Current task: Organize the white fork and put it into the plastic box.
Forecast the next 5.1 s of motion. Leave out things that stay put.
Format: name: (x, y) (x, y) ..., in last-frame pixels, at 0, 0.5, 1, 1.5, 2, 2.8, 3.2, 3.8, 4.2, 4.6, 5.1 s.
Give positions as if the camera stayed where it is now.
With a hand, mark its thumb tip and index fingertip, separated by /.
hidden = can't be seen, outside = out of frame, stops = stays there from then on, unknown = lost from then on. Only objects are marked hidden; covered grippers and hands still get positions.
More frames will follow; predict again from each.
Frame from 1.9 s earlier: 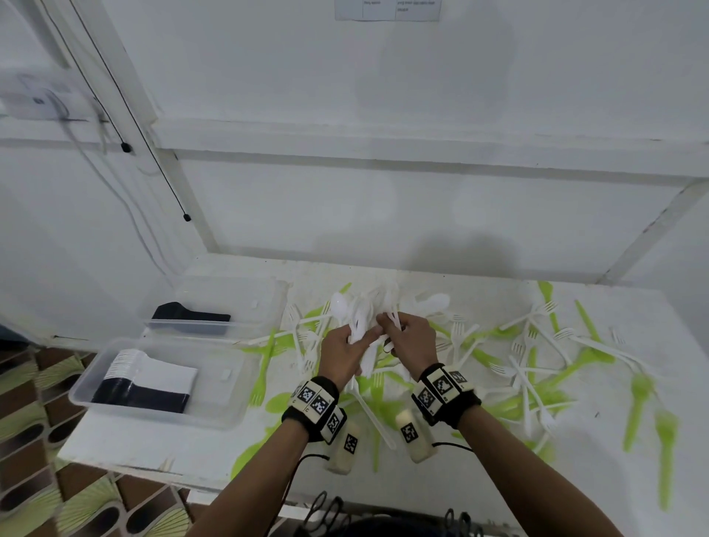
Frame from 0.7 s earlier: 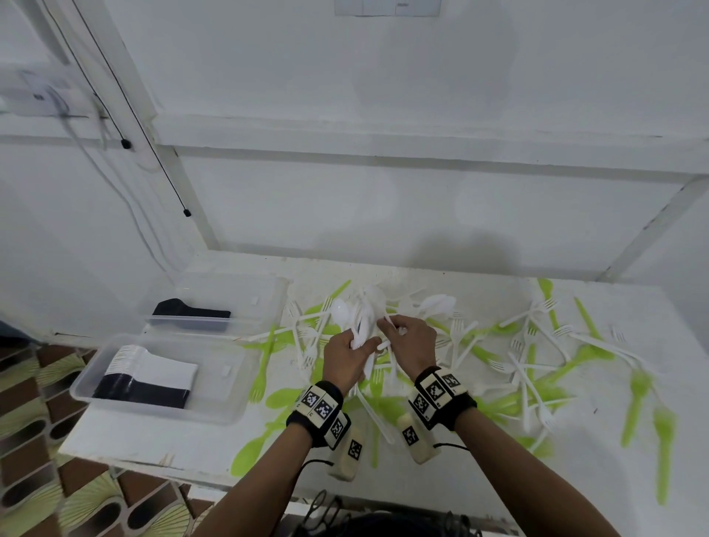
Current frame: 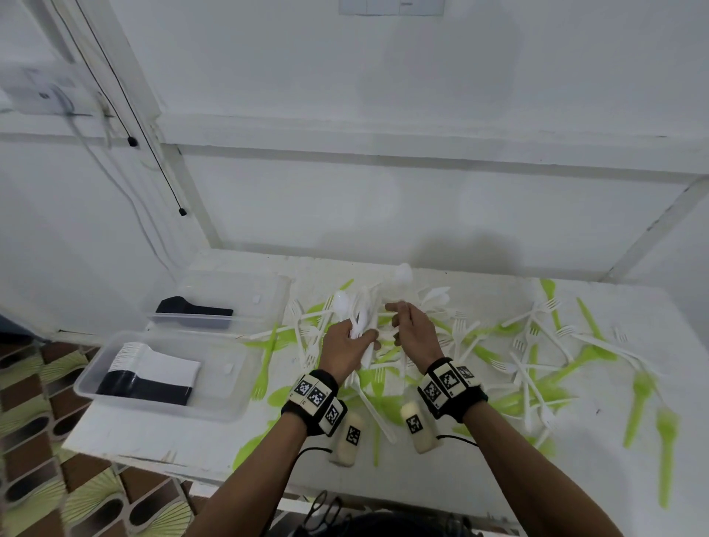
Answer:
left hand: (374, 332)/(373, 340) (379, 325)/(371, 340) (377, 318)/(368, 328) (364, 324)/(366, 324) (368, 318)/(365, 323) (375, 328)/(367, 340) (366, 329)/(365, 329) (367, 334)/(367, 332) (379, 336)/(371, 351) (386, 340)/(382, 343) (368, 337)/(362, 345)
right hand: (402, 303)/(386, 313) (385, 318)/(386, 306) (395, 321)/(381, 312) (390, 305)/(387, 305) (389, 324)/(378, 312) (387, 324)/(384, 325) (386, 330)/(372, 320) (392, 317)/(389, 313) (391, 308)/(388, 340) (387, 302)/(371, 323) (403, 330)/(390, 294)

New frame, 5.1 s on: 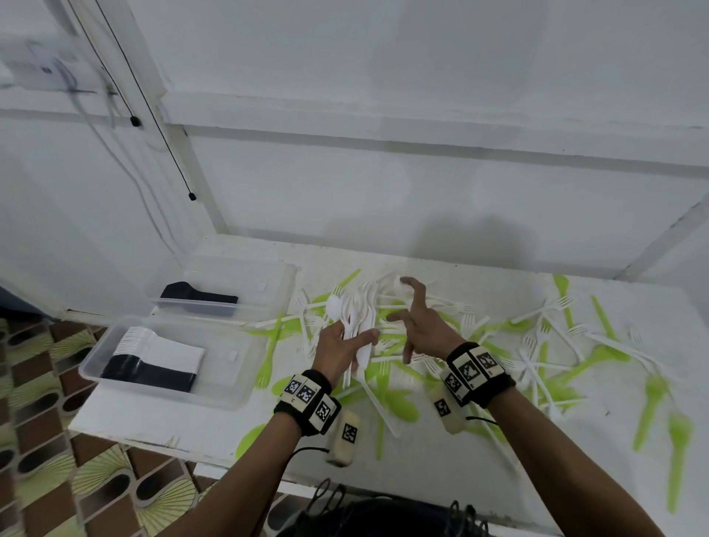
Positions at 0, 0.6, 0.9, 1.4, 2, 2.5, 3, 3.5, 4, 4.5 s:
stack of white plastic forks: (358, 321) (374, 321) (376, 323) (379, 323) (377, 328) (380, 330) (377, 333) (406, 332) (411, 327) (411, 323)
left hand: (375, 330)/(368, 338) (388, 333)/(382, 345) (389, 335)/(386, 343) (394, 343)/(396, 346) (384, 330)/(390, 338) (391, 338)/(390, 347) (391, 352)/(386, 358) (376, 336)/(380, 342) (377, 328)/(381, 331) (373, 318)/(388, 328)
right hand: (410, 324)/(398, 287) (397, 298)/(391, 304) (395, 307)/(385, 314) (400, 303)/(402, 315) (388, 301)/(393, 291) (367, 314)/(380, 303) (375, 321)/(371, 326) (401, 301)/(405, 304) (397, 290)/(416, 286) (405, 297)/(423, 284)

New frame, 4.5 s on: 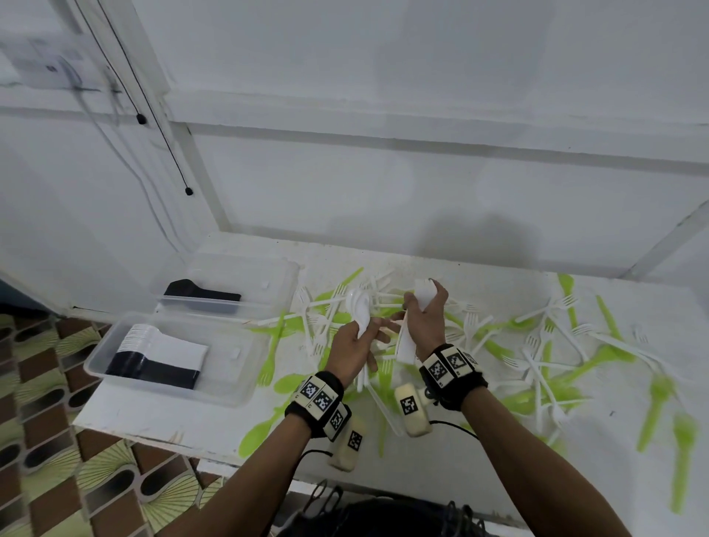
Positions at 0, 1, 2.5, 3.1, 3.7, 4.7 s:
stack of white plastic forks: (414, 321) (407, 309) (413, 312) (401, 313) (395, 311) (408, 319)
left hand: (376, 316)/(390, 326) (386, 319)/(380, 325) (380, 327)/(372, 342) (383, 327)/(384, 337) (377, 326)/(382, 341) (374, 323)/(377, 326)
right hand: (408, 296)/(427, 283) (396, 289)/(411, 269) (410, 282)/(427, 273) (377, 301)/(408, 287) (383, 303)/(401, 289) (388, 292)/(405, 285)

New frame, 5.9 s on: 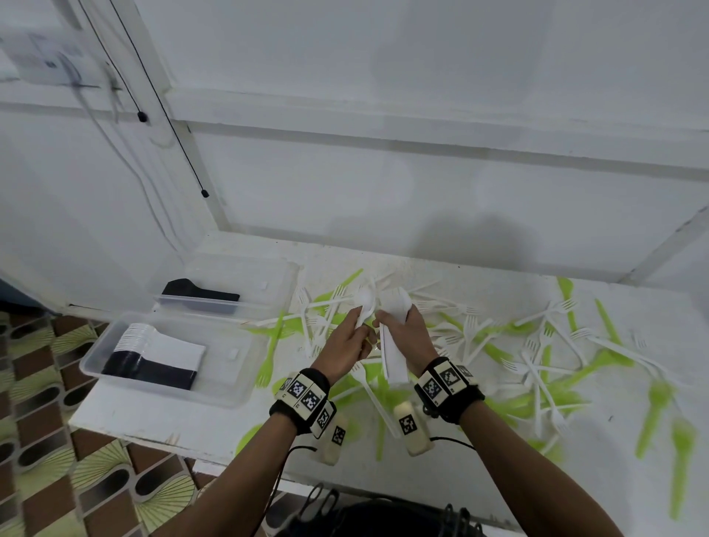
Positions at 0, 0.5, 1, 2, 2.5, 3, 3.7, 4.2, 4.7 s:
stack of white plastic forks: (393, 332) (388, 335) (382, 337) (382, 336) (395, 331) (360, 322) (162, 339) (146, 354) (146, 355)
left hand: (363, 326)/(369, 312) (370, 322)/(379, 313) (362, 331)/(373, 309) (394, 358)/(382, 302) (406, 353)/(381, 304) (377, 362)/(358, 321) (133, 381)/(89, 334) (137, 379)/(92, 342) (139, 377)/(92, 344)
right hand: (372, 310)/(382, 310) (371, 309)/(383, 305) (367, 310)/(374, 309) (397, 292)/(371, 311) (387, 304)/(402, 316) (349, 320)/(367, 309) (162, 356)/(189, 308) (158, 378)/(166, 343) (162, 366)/(163, 341)

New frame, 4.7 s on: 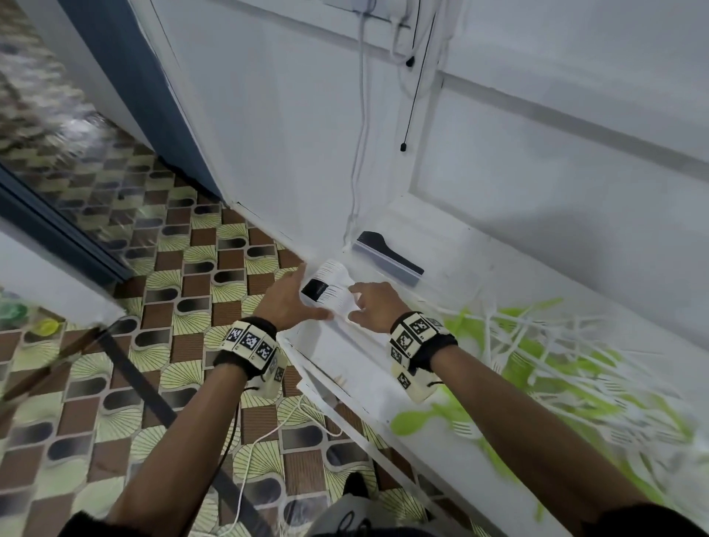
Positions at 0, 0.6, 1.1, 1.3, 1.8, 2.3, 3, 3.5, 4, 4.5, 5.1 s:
stack of white plastic forks: (338, 295) (352, 314) stops
left hand: (333, 314)/(300, 265) (337, 317)/(309, 260) (449, 356)/(434, 322) (517, 397)/(502, 370) (533, 428)/(534, 414) (536, 397)/(552, 393) (528, 421)/(530, 389) (498, 408)/(502, 387) (449, 399)/(469, 411) (442, 401)/(465, 412) (457, 388)/(497, 400)
right hand: (351, 312)/(353, 287) (388, 311)/(384, 302) (520, 395)/(540, 387) (542, 433)/(556, 406) (623, 462)/(617, 428) (603, 465)/(583, 439) (595, 424)/(592, 406) (593, 411)/(584, 398) (528, 343)/(508, 339) (485, 326)/(492, 318) (565, 323)/(548, 319)

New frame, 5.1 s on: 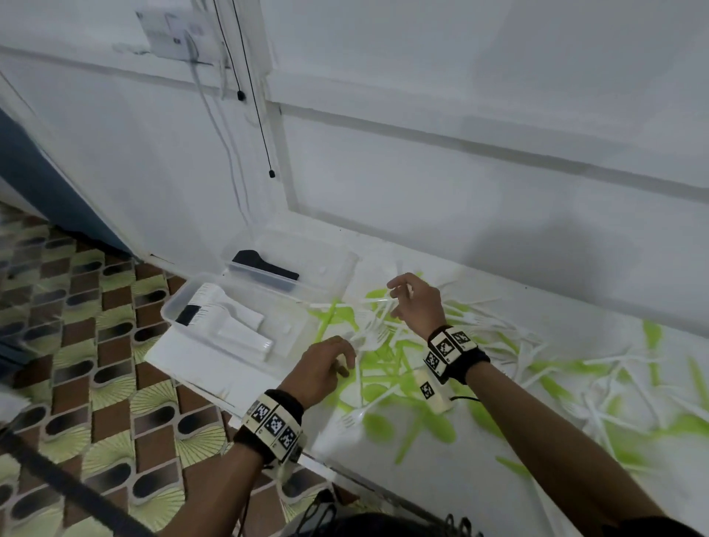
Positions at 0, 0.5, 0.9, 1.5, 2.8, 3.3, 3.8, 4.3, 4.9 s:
small bunch of white forks: (357, 345) (357, 334) (340, 315) (346, 341) (346, 311) (396, 308) (401, 317) (358, 324) (375, 333)
few white plastic forks: hidden hidden (407, 332) (429, 335) (392, 370) (429, 319) (460, 326) (423, 316) (406, 319)
left hand: (323, 369)/(351, 369) (347, 355)/(358, 355) (337, 350)/(355, 355) (363, 366)/(347, 370) (353, 317)/(348, 332) (403, 325)/(401, 319) (408, 333)/(408, 319) (362, 345)/(377, 345) (363, 353)/(373, 358)
right hand: (405, 289)/(392, 289) (425, 309)/(414, 296) (401, 334)/(411, 324) (417, 330)/(426, 342) (383, 375)/(384, 365) (434, 328)/(428, 343) (447, 327)/(458, 352) (416, 312)/(400, 313) (400, 309)/(390, 320)

